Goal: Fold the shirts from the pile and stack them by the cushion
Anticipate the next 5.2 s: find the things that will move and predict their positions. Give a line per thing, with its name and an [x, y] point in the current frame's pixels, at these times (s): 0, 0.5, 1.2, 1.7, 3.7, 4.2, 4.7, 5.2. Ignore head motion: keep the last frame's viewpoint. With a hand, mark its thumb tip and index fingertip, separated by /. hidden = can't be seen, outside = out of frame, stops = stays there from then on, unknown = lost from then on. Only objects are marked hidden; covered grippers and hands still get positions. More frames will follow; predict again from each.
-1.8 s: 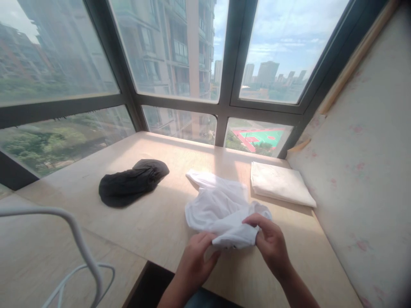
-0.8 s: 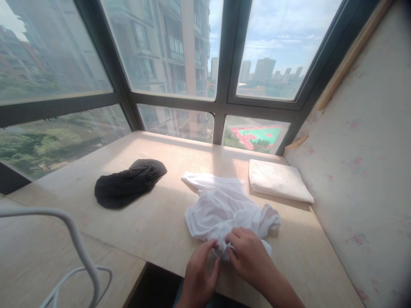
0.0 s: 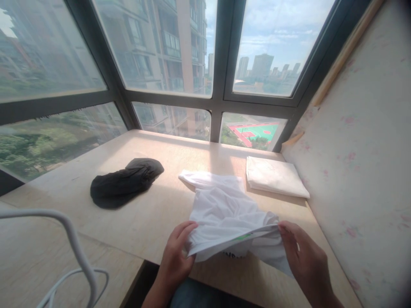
white sleeveless shirt with black lettering: [227, 221] [226, 235] [226, 233] [225, 235] [189, 108] [202, 207] [206, 198] [202, 201]
left hand: [189, 251]/[199, 230] [182, 304]/[187, 269] [179, 266]/[179, 262] [177, 264]/[171, 274] unknown
right hand: [282, 233]/[276, 228] [272, 266]/[274, 257] [283, 254]/[284, 262] [291, 261]/[282, 253] unknown

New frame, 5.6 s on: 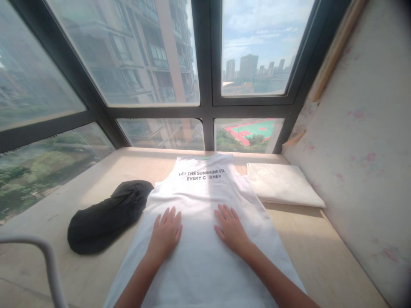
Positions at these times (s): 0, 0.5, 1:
white sleeveless shirt with black lettering: [200, 224] [205, 233] [204, 235]
left hand: [179, 226]/[181, 214] [156, 307]/[163, 284] outside/[286, 297]
right hand: [218, 227]/[215, 213] [289, 292]/[281, 274] [299, 292]/[288, 272]

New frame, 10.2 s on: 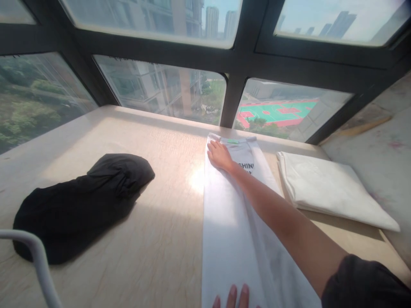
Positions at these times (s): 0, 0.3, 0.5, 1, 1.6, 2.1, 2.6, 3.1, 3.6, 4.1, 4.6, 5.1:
white sleeveless shirt with black lettering: [241, 227] [244, 238] [249, 242] [260, 259] [269, 273] [256, 259] [260, 265] [258, 267] [263, 270] [264, 272] [276, 279] [274, 288]
right hand: [210, 150]/[207, 146] [237, 170]/[231, 162] [266, 227]/[256, 222] outside/[268, 299] [265, 207]/[265, 193] [246, 186]/[247, 177] [282, 296]/[265, 269] outside/[265, 286] outside outside outside outside

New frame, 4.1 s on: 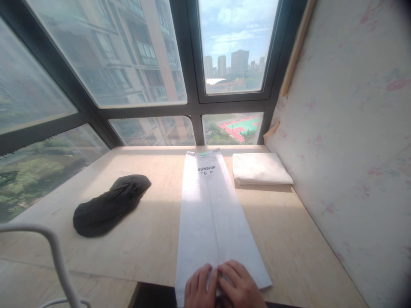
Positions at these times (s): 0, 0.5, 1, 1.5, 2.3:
white sleeveless shirt with black lettering: [213, 219] [215, 216] [213, 221] [215, 230] [212, 204]
left hand: [209, 293]/[216, 271] [196, 287]/[208, 274] [182, 293]/[192, 284] unknown
right hand: [223, 288]/[216, 279] [233, 280]/[220, 273] [267, 274]/[251, 270] [271, 275]/[259, 276] [234, 183]/[230, 179]

